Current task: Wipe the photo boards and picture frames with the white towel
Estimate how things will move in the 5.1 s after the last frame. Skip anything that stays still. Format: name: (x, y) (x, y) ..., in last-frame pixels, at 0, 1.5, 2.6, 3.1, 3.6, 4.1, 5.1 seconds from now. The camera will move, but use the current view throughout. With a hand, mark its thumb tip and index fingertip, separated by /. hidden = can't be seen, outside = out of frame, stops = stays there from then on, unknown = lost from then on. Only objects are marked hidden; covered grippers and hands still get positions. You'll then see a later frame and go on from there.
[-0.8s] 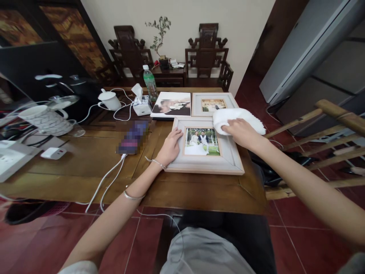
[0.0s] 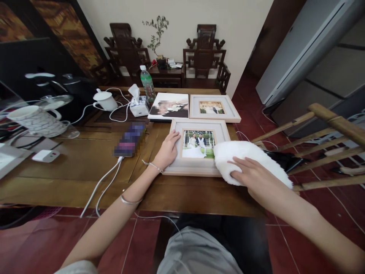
white towel: (249, 162) (233, 163) (250, 138) (269, 142) (277, 152) (233, 143) (235, 160)
right hand: (254, 178)/(231, 177) (217, 173)/(210, 175) (256, 138)/(252, 139) (279, 128)/(278, 133) (285, 129)/(299, 145) (231, 156)/(215, 158) (238, 177)/(219, 174)

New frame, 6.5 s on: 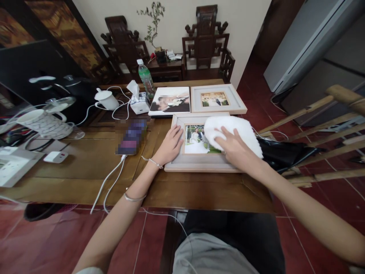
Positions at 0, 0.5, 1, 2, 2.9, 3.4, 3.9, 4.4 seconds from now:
white towel: (232, 135) (227, 130) (231, 157) (230, 160) (225, 138) (217, 141) (216, 130) (202, 150)
left hand: (183, 140)/(185, 131) (181, 139)/(183, 129) (181, 139)/(184, 130) (181, 139)/(184, 130) (181, 139)/(184, 130) (181, 139)/(185, 130) (181, 139)/(185, 130) (176, 132)/(181, 125)
right hand: (232, 148)/(212, 140) (223, 145)/(207, 142) (230, 176)/(206, 170) (230, 181)/(204, 176) (221, 154)/(204, 151) (215, 157)/(196, 154) (211, 145)/(195, 141) (193, 166)/(182, 167)

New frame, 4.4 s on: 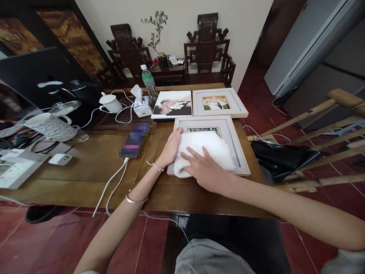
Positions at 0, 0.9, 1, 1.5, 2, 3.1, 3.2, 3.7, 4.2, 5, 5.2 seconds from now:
white towel: (204, 153) (208, 156) (217, 156) (212, 156) (264, 161) (201, 114) (210, 114) (250, 124) (260, 150) (263, 160) (251, 158)
left hand: (179, 135)/(183, 128) (182, 136)/(183, 128) (182, 139)/(184, 130) (178, 142)/(185, 133) (179, 142)/(186, 134) stops
right hand: (195, 169)/(185, 170) (197, 173)/(189, 173) (204, 173)/(197, 172) (193, 170)/(191, 172) (233, 175)/(230, 172) (191, 126)/(189, 127) (200, 125)/(198, 127) (237, 134)/(232, 137) (246, 159)/(235, 162) (255, 176)/(236, 176) (239, 173)/(224, 172)

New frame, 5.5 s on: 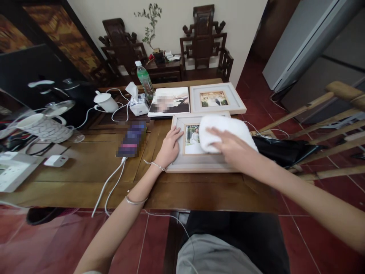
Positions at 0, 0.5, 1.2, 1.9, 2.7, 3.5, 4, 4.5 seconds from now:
white towel: (226, 134) (226, 131) (222, 117) (219, 157) (211, 154) (199, 120) (196, 158) (219, 158)
left hand: (175, 142)/(185, 132) (175, 142)/(185, 133) (176, 142)/(185, 133) (178, 140)/(184, 130) (179, 138)/(183, 130) (180, 134)/(178, 122) (172, 128)/(179, 124) (179, 132)/(182, 126)
right hand: (227, 148)/(206, 146) (218, 145)/(212, 145) (220, 130)/(205, 125) (215, 175)/(200, 173) (206, 173)/(192, 173) (183, 133)/(182, 133) (175, 176)/(175, 175) (203, 176)/(198, 180)

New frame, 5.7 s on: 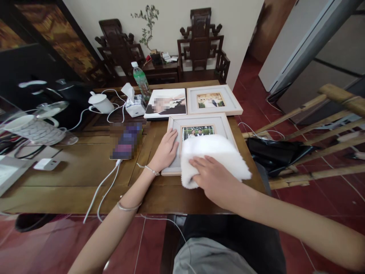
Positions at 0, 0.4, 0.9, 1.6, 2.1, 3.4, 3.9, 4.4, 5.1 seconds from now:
white towel: (213, 159) (253, 148) (185, 115) (238, 112) (257, 162) (222, 156) (215, 118) (222, 161) (209, 126)
right hand: (198, 178)/(195, 180) (245, 162)/(232, 162) (179, 125)/(177, 128) (228, 123)/(225, 126) (250, 180)/(233, 182) (217, 174)/(204, 172) (209, 133)/(200, 131) (214, 179)/(203, 182) (203, 142)/(193, 140)

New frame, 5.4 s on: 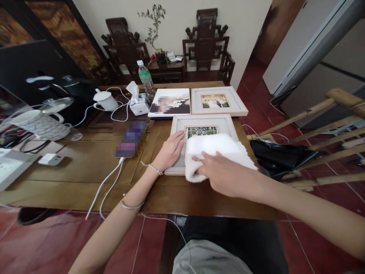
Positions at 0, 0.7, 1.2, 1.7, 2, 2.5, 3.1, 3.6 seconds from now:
white towel: (218, 157) (198, 117) (201, 148) (239, 161) (208, 158) (244, 159) (240, 159) (246, 128)
left hand: (183, 141)/(187, 134) (180, 139)/(179, 122) (174, 138)/(178, 123) (181, 142)/(184, 132) stops
right hand: (213, 174)/(199, 177) (187, 130)/(183, 127) (189, 167)/(183, 166) (224, 181)/(213, 180) (193, 174)/(188, 176) (218, 174)/(215, 173) (216, 175)/(215, 175) (234, 140)/(225, 139)

